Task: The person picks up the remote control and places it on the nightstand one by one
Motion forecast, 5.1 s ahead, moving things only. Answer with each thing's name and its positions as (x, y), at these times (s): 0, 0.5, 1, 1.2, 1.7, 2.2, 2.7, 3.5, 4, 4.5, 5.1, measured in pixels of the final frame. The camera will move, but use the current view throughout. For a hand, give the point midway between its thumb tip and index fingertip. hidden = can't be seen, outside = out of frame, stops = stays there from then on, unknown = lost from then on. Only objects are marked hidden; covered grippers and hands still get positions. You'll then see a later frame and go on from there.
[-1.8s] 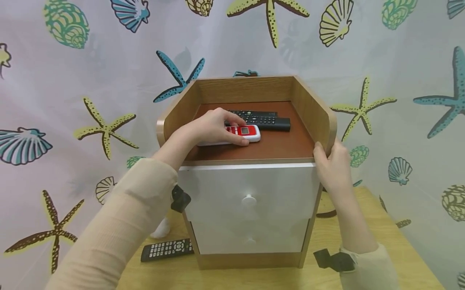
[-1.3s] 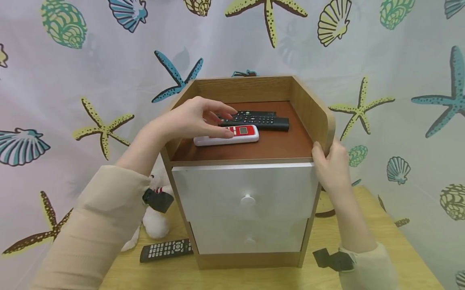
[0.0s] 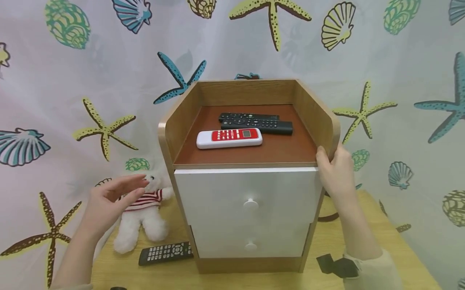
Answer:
black remote with white buttons: (166, 253) (166, 253) (166, 253) (168, 251) (169, 251) (168, 253) (168, 255) (164, 263) (154, 268) (146, 269) (153, 275)
left hand: (141, 180) (154, 210) (164, 232) (167, 234) (171, 237) (173, 239) (175, 242) (169, 249) (158, 252) (151, 251) (163, 252)

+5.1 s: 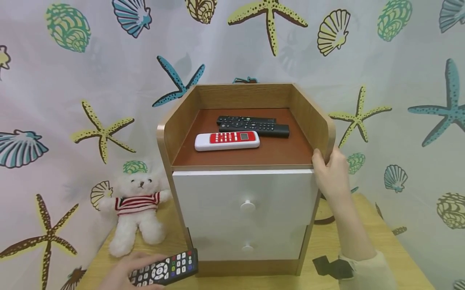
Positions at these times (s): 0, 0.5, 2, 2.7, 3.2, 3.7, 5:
white and red remote control: (227, 140) (227, 140) (227, 140) (232, 133) (229, 130) stops
black remote with white buttons: (151, 275) (164, 261) (229, 155) (228, 149) (225, 144) stops
left hand: (160, 254) (174, 244) (231, 156) (228, 147) (226, 144) (221, 138) (152, 156)

